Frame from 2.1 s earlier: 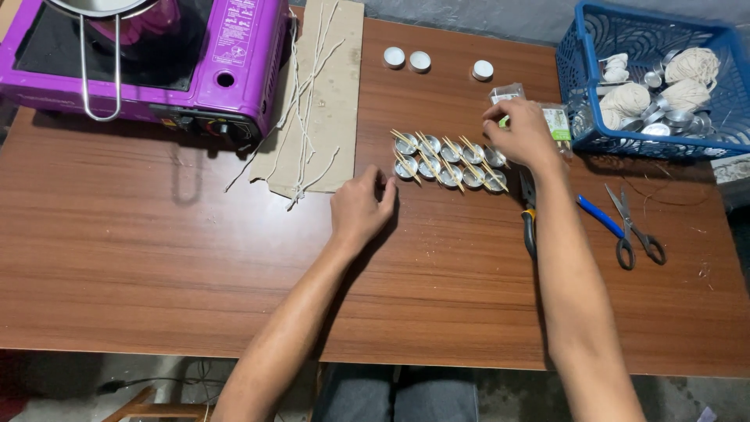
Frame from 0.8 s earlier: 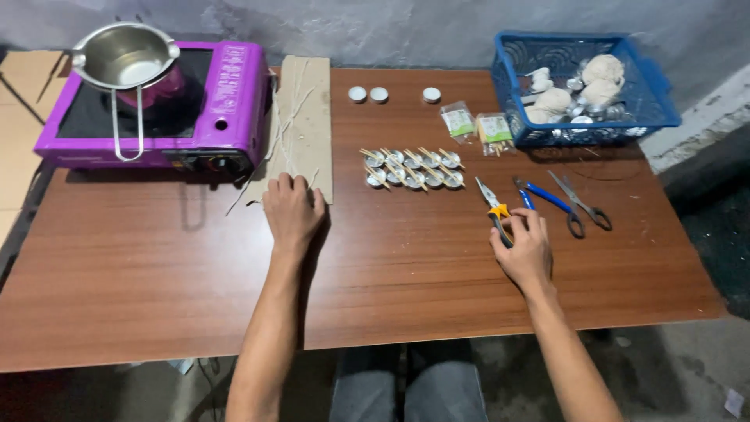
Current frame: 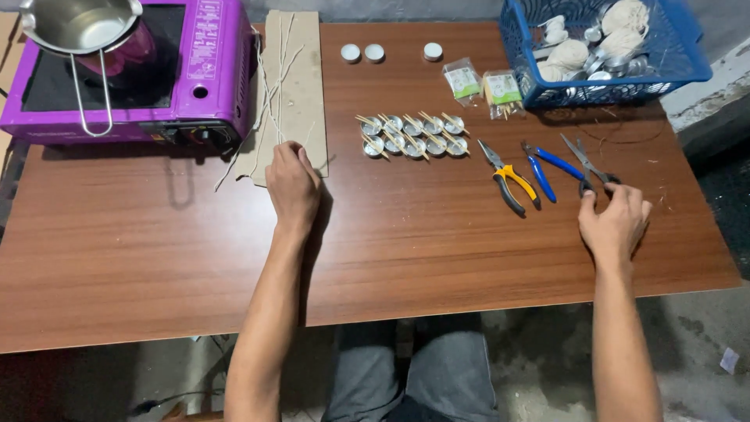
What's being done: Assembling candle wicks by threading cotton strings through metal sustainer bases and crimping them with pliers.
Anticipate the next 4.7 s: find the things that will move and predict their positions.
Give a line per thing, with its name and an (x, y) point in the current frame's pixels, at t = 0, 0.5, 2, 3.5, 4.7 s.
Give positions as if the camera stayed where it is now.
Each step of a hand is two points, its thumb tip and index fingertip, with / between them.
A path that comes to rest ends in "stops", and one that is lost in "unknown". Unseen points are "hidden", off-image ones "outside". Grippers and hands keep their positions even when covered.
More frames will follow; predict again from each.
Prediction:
black-handled scissors: (591, 169) (591, 171) (448, 235) (424, 229) (422, 218)
short white cotton string: (304, 142) (333, 153) (373, 181) (395, 200) (388, 201)
left hand: (299, 153)/(299, 153) (328, 158)/(328, 159) (382, 180)/(384, 180) (407, 198)/(410, 199) (405, 195)/(405, 197)
right hand: (591, 193)/(607, 188) (593, 195)/(607, 189) (432, 258)/(441, 261) (409, 243)/(425, 258) (413, 226)/(429, 251)

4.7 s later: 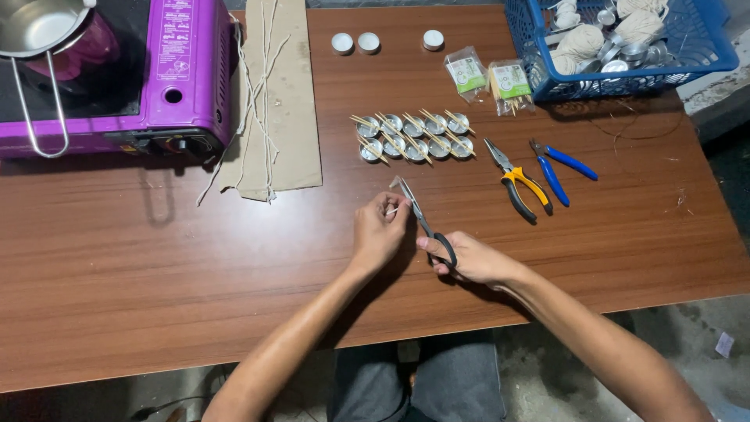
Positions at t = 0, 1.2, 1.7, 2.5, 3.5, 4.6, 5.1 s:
black-handled scissors: (427, 229) (608, 195) stops
short white cotton string: (390, 212) hidden (265, 174) stops
pair of wooden toothpicks: hidden hidden hidden hidden hidden (516, 105) (523, 120)
left hand: (409, 205)/(409, 207) (288, 163)/(288, 152) (367, 175)/(362, 178) (374, 167)/(366, 172) (385, 198)/(379, 193) (378, 197)/(376, 195) (368, 184)/(371, 179)
right hand: (418, 240)/(435, 265) (597, 212)/(620, 224) (607, 214)/(632, 216) (603, 209)/(620, 221) (522, 123)/(521, 115) (524, 113)/(519, 115) (534, 130)/(534, 137)

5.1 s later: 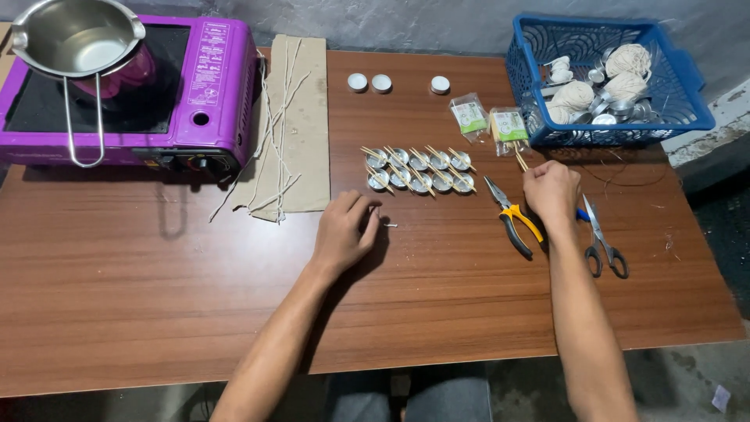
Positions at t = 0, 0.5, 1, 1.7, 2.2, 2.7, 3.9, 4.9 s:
pair of wooden toothpicks: (521, 162) (421, 224) (423, 229) (424, 231) (423, 229) (423, 227) (393, 199) (408, 219)
left hand: (375, 211)/(378, 207) (402, 228)/(406, 211) (404, 228)/(409, 223) (409, 229)/(412, 222) (409, 231)/(410, 231) (409, 228)/(409, 232) (378, 206)/(381, 204) (393, 227)/(393, 231)
right hand: (532, 172)/(531, 178) (441, 226)/(438, 225) (441, 229)/(439, 230) (438, 229)/(432, 230) (439, 227)/(432, 228) (435, 224)/(428, 223) (411, 229)/(407, 221) (425, 215)/(421, 212)

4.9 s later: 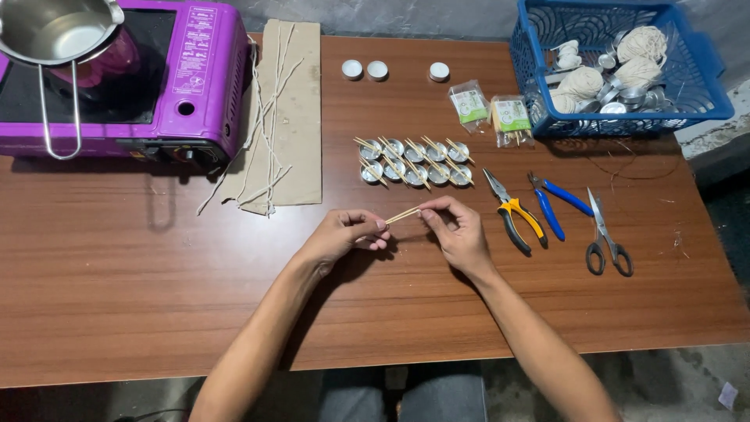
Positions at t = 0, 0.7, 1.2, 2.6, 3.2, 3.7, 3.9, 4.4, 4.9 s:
pair of wooden toothpicks: (402, 216) (405, 219) (405, 220) (400, 230) (399, 232) (408, 226) stops
left hand: (386, 224)/(387, 227) (389, 225)/(389, 230) (389, 226)/(390, 231) (387, 231)/(389, 235) (388, 232)/(389, 236) (396, 235)/(402, 229) stops
right hand: (420, 211)/(415, 208) (411, 220)/(407, 213) (408, 223)/(405, 213) (407, 232)/(402, 227) (407, 234)/(403, 232) (412, 227)/(407, 225) stops

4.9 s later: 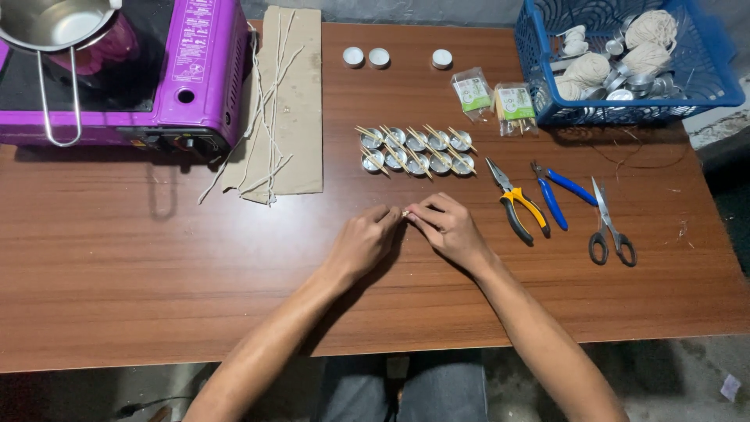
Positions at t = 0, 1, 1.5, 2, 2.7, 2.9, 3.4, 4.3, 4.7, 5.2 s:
small white wick piece: (405, 213) (409, 224) (409, 229) (409, 228) (410, 229) (410, 228) (409, 228) (408, 222) stops
pair of wooden toothpicks: (405, 213) (409, 224) (409, 229) (409, 228) (410, 229) (410, 228) (409, 228) (408, 222) stops
left hand: (395, 226)/(399, 221) (400, 234)/(402, 230) (397, 233)/(400, 234) (395, 236)/(398, 233) (398, 239)/(401, 236) (400, 237)/(401, 239) (402, 238)/(399, 246) (400, 233)/(404, 233) stops
right hand: (409, 215)/(405, 210) (416, 230)/(425, 229) (418, 234)/(424, 234) (417, 233)/(427, 234) (418, 234)/(428, 235) (417, 232)/(427, 236) (417, 232)/(427, 235) (414, 224)/(422, 228) (504, 172)/(500, 168) (538, 180)/(532, 171)

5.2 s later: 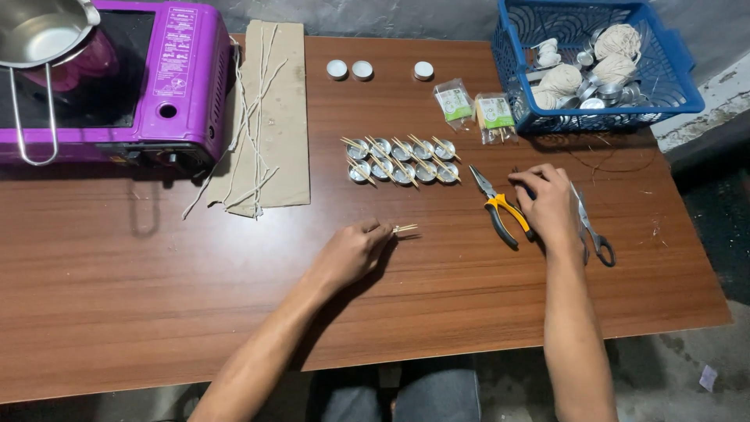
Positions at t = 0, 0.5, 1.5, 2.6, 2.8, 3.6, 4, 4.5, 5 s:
right hand: (520, 187)/(514, 179) (511, 180)/(502, 178) (410, 231)/(407, 223) (411, 236)/(407, 224) (413, 233)/(408, 223) (414, 237)/(408, 229) (413, 239)/(409, 232) stops

